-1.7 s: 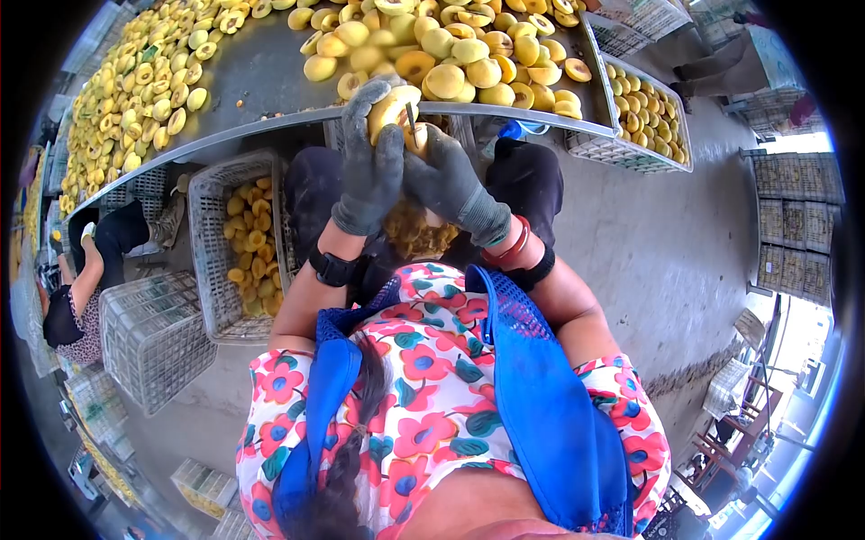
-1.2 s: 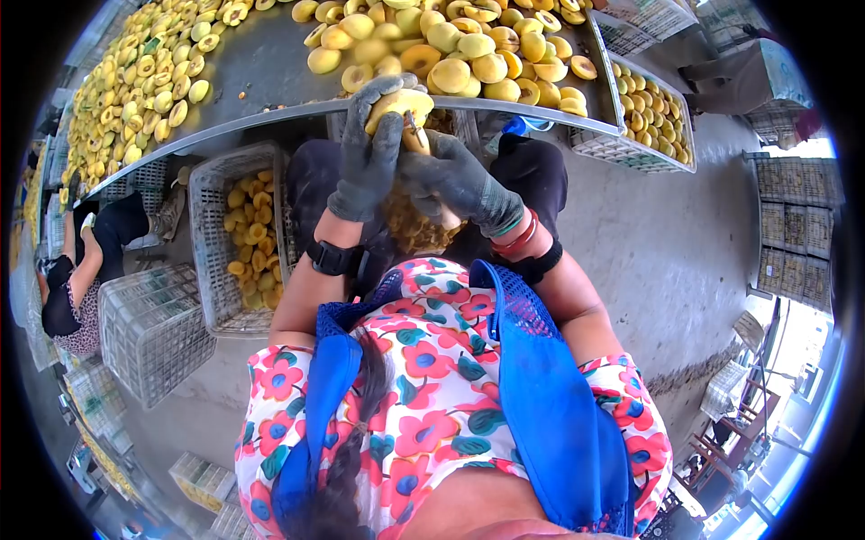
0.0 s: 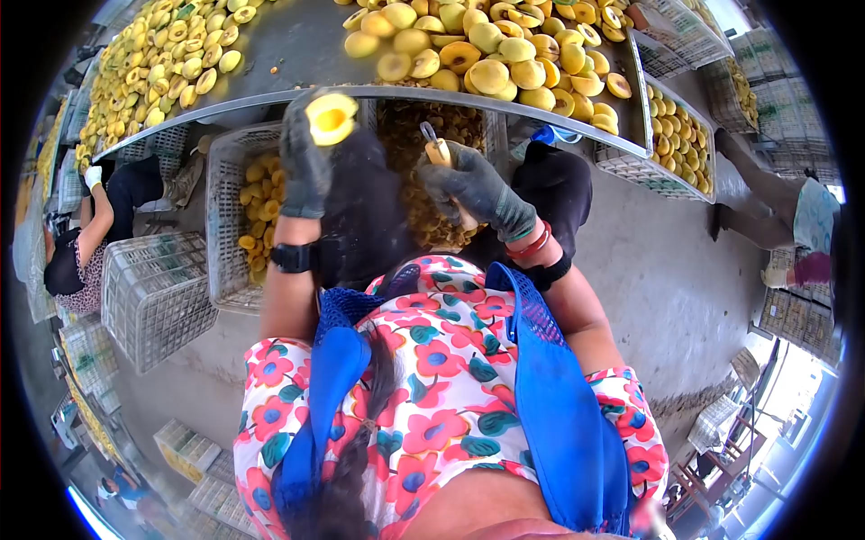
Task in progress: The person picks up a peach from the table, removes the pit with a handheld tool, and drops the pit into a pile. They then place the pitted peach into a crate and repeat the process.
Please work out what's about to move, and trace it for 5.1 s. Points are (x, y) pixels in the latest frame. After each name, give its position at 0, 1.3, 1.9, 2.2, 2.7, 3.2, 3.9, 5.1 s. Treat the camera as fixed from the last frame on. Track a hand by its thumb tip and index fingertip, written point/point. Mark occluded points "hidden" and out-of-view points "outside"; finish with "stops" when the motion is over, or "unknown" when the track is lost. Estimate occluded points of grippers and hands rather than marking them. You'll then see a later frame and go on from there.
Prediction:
wooden-handled pitting tool: (439, 154) (452, 141) (456, 130) (460, 131) (456, 135) (451, 145) (442, 166) (459, 160)
yellow peach half: (393, 66) (397, 58) (437, 97) (441, 98) (447, 101) (450, 111) (386, 105) hidden
yellow peach half: (424, 63) (424, 63) (424, 63) (424, 63) (424, 63) (424, 63) (424, 63) (407, 68)
left hand: (344, 118)/(325, 90) (402, 56)/(388, 40) (423, 93)/(424, 79) (435, 109)/(429, 78) (440, 110)/(436, 81) (443, 113)/(447, 90) (364, 98)/(389, 95) (412, 69)/(405, 52)
right hand: (426, 173)/(427, 176) (437, 156)/(439, 154) (438, 139)/(437, 132) (440, 142)/(437, 133) (439, 146)/(433, 151) (435, 159)/(436, 173) (428, 187)/(432, 189) (448, 181)/(449, 178)

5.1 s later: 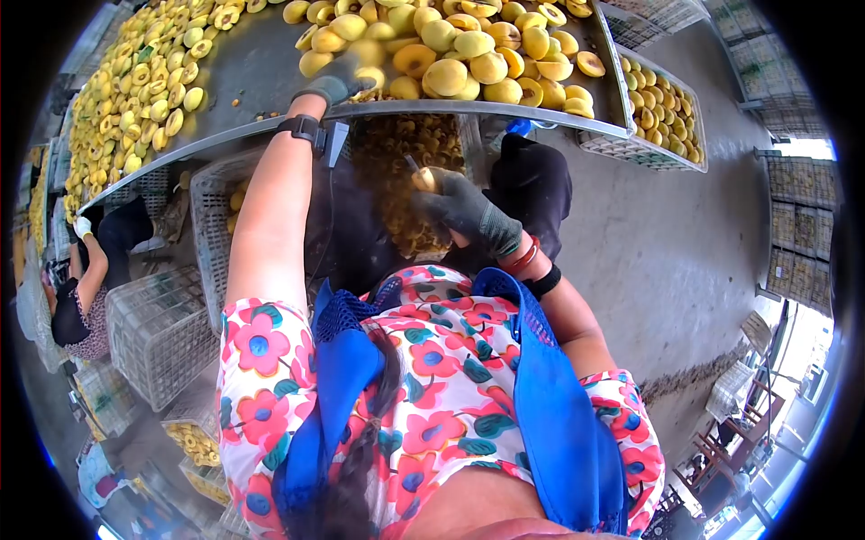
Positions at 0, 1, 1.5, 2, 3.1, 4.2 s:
wooden-handled pitting tool: (423, 178) (421, 150) (418, 154) (418, 154) (415, 151) (408, 172)
yellow peach half: (368, 80) (390, 116) (395, 120) (394, 117) (390, 114) (392, 132)
left hand: (370, 82)/(361, 64) (381, 123)/(377, 96) (396, 133)/(378, 106) (395, 140)/(378, 98) (388, 148)/(363, 95) (385, 149)/(385, 113)
right hand: (414, 202)/(415, 198) (402, 167)/(399, 156) (401, 176)/(391, 176) (400, 171)/(391, 177) (396, 172)/(394, 165) (398, 198)/(404, 203)

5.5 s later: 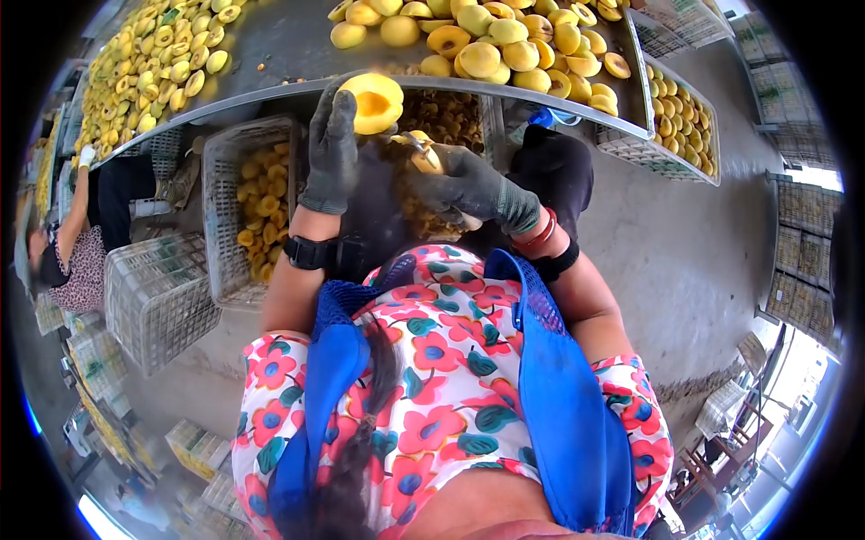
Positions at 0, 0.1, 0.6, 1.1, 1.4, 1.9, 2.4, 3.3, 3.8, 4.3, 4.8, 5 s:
wooden-handled pitting tool: (427, 159) (429, 156) (435, 157) (450, 152) (458, 148) (453, 115) (449, 124) (442, 128) (432, 159) (435, 159) (442, 148) (449, 145)
yellow peach half: (370, 104) (336, 114) hidden hidden hidden hidden hidden hidden hidden hidden hidden hidden
yellow peach half: (435, 66) (435, 66) (435, 66) (418, 44) (408, 32) (408, 66) (427, 95) (433, 93) (419, 102) hidden hidden hidden
left hand: (351, 97)/(369, 80) (314, 104)/(331, 93) (285, 130)/(273, 119) (444, 69)/(425, 57) (410, 27)/(405, 27) (373, 48)/(422, 53) (417, 82)/(428, 69) (423, 86)/(432, 72) (403, 82)/(418, 74) (223, 141)/(198, 143) (443, 42)/(452, 15) (433, 55)/(423, 29)
right hand: (416, 190)/(413, 182) (414, 184)/(413, 171) (430, 173)/(438, 160) (441, 172)/(452, 157) (449, 165)/(461, 153) (435, 132)/(449, 118) (431, 143)/(442, 121) (418, 141)/(419, 123) (424, 188)/(418, 188) (426, 187)/(428, 185) (430, 168)/(432, 151) (434, 164)/(437, 151)

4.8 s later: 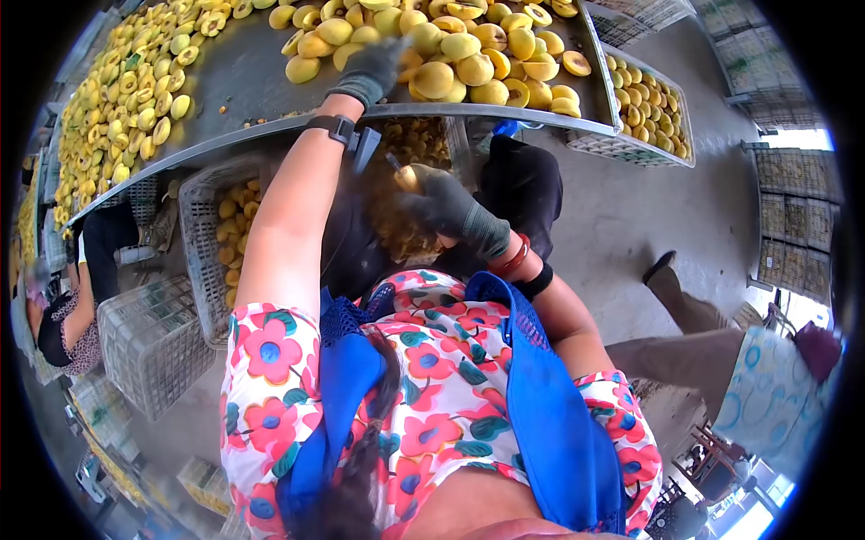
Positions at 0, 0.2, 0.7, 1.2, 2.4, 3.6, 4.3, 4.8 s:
wooden-handled pitting tool: (406, 177) (411, 174) (416, 145) (425, 144) (408, 166) (390, 190) (408, 183) (443, 166)
orange-fleshed peach half: (407, 63) (393, 69) (378, 102) (392, 123) (389, 134) (342, 144) hidden hidden
left hand: (398, 65)/(404, 36) (391, 79)/(378, 54) (388, 112)/(372, 84) (403, 137)/(378, 96) (395, 137)/(378, 108) (319, 137)/(344, 124) (211, 248)/(197, 254) (446, 93)/(429, 57)
right hand: (395, 199)/(397, 181) (398, 195)/(401, 181) (398, 167)/(401, 159) (407, 159)/(413, 143) (391, 188)/(394, 192) (377, 215)/(381, 216) (398, 205)/(405, 204) (428, 182)/(427, 174)

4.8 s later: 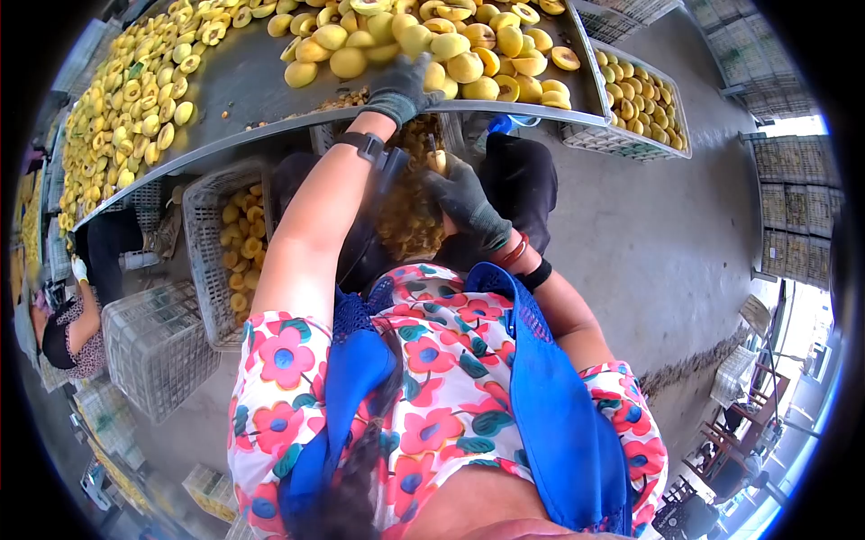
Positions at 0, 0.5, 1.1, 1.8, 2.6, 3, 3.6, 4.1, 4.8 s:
wooden-handled pitting tool: (437, 161) (438, 137) (429, 134) (410, 147) (399, 163) (398, 166) (401, 180) (400, 182) (392, 189)
yellow peach half: (430, 77) (393, 105) (383, 123) (382, 127) (379, 133) (387, 137) (394, 150) (399, 154) (253, 187)
left hand: (438, 92)/(421, 58) (388, 132)/(381, 77) (385, 142)/(367, 97) (376, 133)/(375, 97) (359, 129)/(371, 103) (370, 129)/(385, 107) (379, 125)/(410, 128) (385, 123)/(412, 133) (230, 173)/(239, 161)
right hand: (422, 177)/(421, 169) (422, 142)/(416, 146) (411, 152)/(422, 129) (392, 164)/(396, 150) (383, 188)/(382, 184) (384, 195)/(385, 187) (391, 205)/(393, 201) (392, 204)/(399, 193) (388, 212)/(393, 202)

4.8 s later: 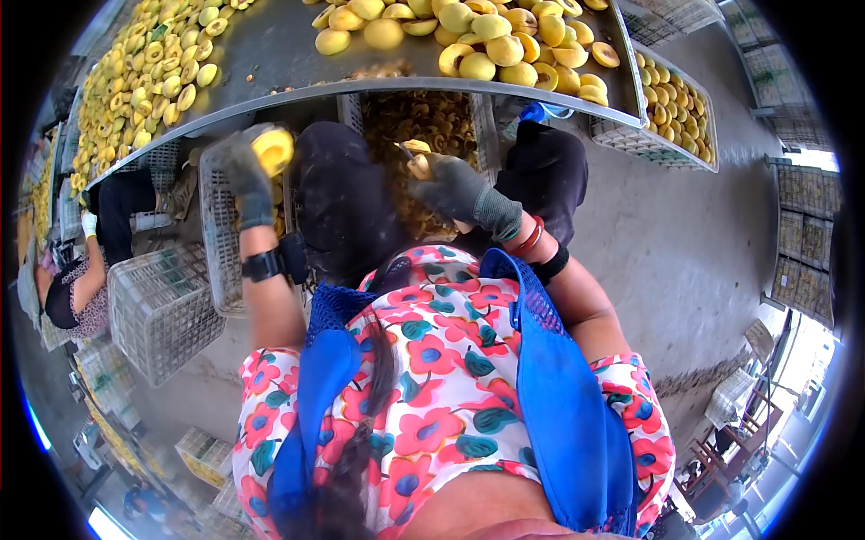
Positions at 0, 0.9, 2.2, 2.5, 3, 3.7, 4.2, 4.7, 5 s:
wooden-handled pitting tool: (419, 166) (450, 156) (445, 121) (444, 122) (437, 126) (432, 151) (422, 172) (442, 154) (481, 145)
yellow peach half: (456, 59) (454, 54) (426, 87) (430, 88) (429, 92) (423, 116) (228, 178) hidden hidden
left hand: (249, 136)/(260, 125) (458, 62)/(444, 49) (426, 99)/(410, 64) (426, 102)/(415, 70) (424, 106)/(415, 73) (414, 117)/(428, 97) (227, 175)/(213, 169) (427, 71)/(408, 56) (481, 75)/(459, 64)
right hand: (412, 189)/(418, 179) (441, 175)/(449, 161) (425, 130)/(426, 122) (421, 134)/(420, 133) (421, 139)/(420, 130) (424, 170)/(429, 181) (415, 194)/(419, 189) (429, 174)/(438, 160) (464, 158)/(465, 151)

